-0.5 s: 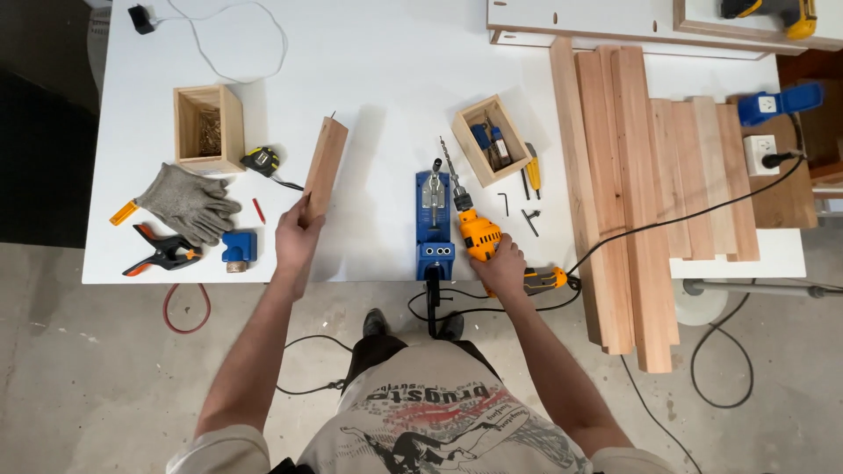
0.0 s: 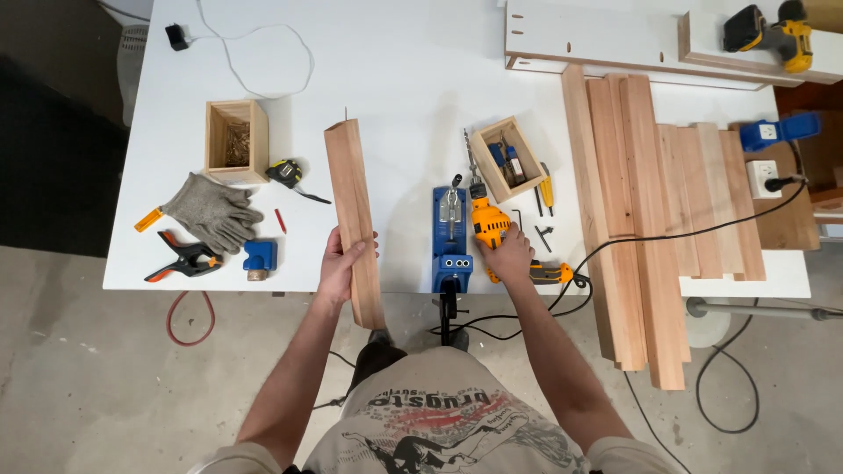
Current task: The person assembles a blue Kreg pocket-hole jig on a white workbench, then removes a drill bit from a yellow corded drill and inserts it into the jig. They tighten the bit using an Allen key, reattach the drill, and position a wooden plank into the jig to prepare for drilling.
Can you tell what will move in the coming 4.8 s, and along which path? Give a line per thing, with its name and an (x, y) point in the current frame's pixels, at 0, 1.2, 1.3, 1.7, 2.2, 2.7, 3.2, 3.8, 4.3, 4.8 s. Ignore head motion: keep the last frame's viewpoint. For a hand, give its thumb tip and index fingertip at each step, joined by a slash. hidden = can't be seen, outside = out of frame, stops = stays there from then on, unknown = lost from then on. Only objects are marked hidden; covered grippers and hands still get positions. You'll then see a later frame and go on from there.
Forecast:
wooden plank with a dark knot: (354, 221) (408, 197) (410, 188) (413, 176) (446, 208) (559, 250) (460, 265) (338, 224) (359, 194) (384, 197)
left hand: (366, 245)/(354, 224) (394, 252)/(380, 219) (396, 241)/(382, 207) (400, 227)/(374, 177) (318, 240)/(313, 228) (401, 271)/(384, 228) (396, 287)/(421, 278) (359, 243)/(352, 228) (383, 248)/(377, 225) (400, 244)/(398, 227)
right hand: (476, 239)/(513, 224) (440, 155)/(441, 132) (417, 173)/(441, 120) (413, 163)/(446, 112) (503, 194)/(554, 165) (646, 269)/(694, 261) (565, 297)/(617, 271) (454, 280)/(467, 256) (422, 315)/(423, 295) (421, 314)/(421, 292)

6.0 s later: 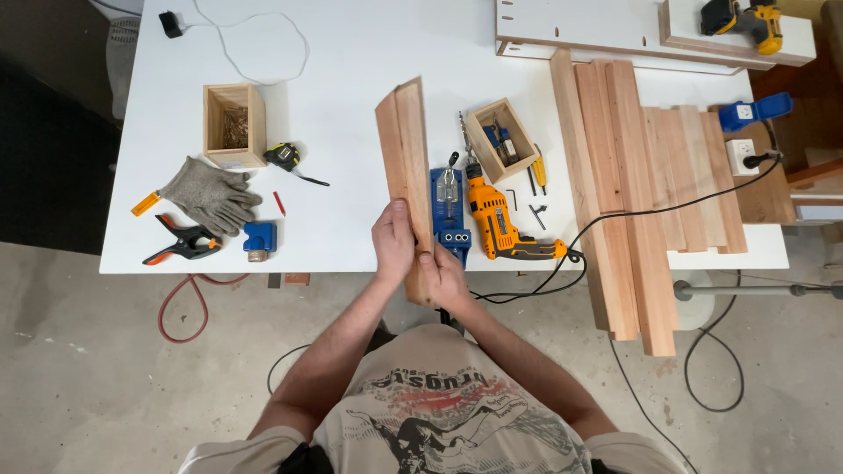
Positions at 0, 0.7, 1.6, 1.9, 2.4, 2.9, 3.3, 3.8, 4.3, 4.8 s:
wooden plank with a dark knot: (410, 184) (461, 217) (397, 180) (399, 180) (431, 187) (444, 205) (428, 252) (429, 313) (420, 347) (398, 333)
left hand: (397, 202)/(411, 221) (408, 265)/(388, 279) (395, 229)/(399, 250) (397, 232)/(396, 256) (402, 257)/(390, 272) (410, 269)/(389, 268) (409, 280)/(404, 218) (421, 327)/(410, 310) (415, 373)/(413, 350) (391, 345)/(395, 324)
right hand: (423, 250)/(420, 245) (520, 155)/(518, 152) (391, 289)/(397, 286) (392, 292)/(393, 286) (442, 200)/(440, 190) (440, 210)/(453, 187) (419, 260)/(437, 231) (421, 337)/(441, 311) (421, 379)/(435, 355) (393, 349)/(404, 324)

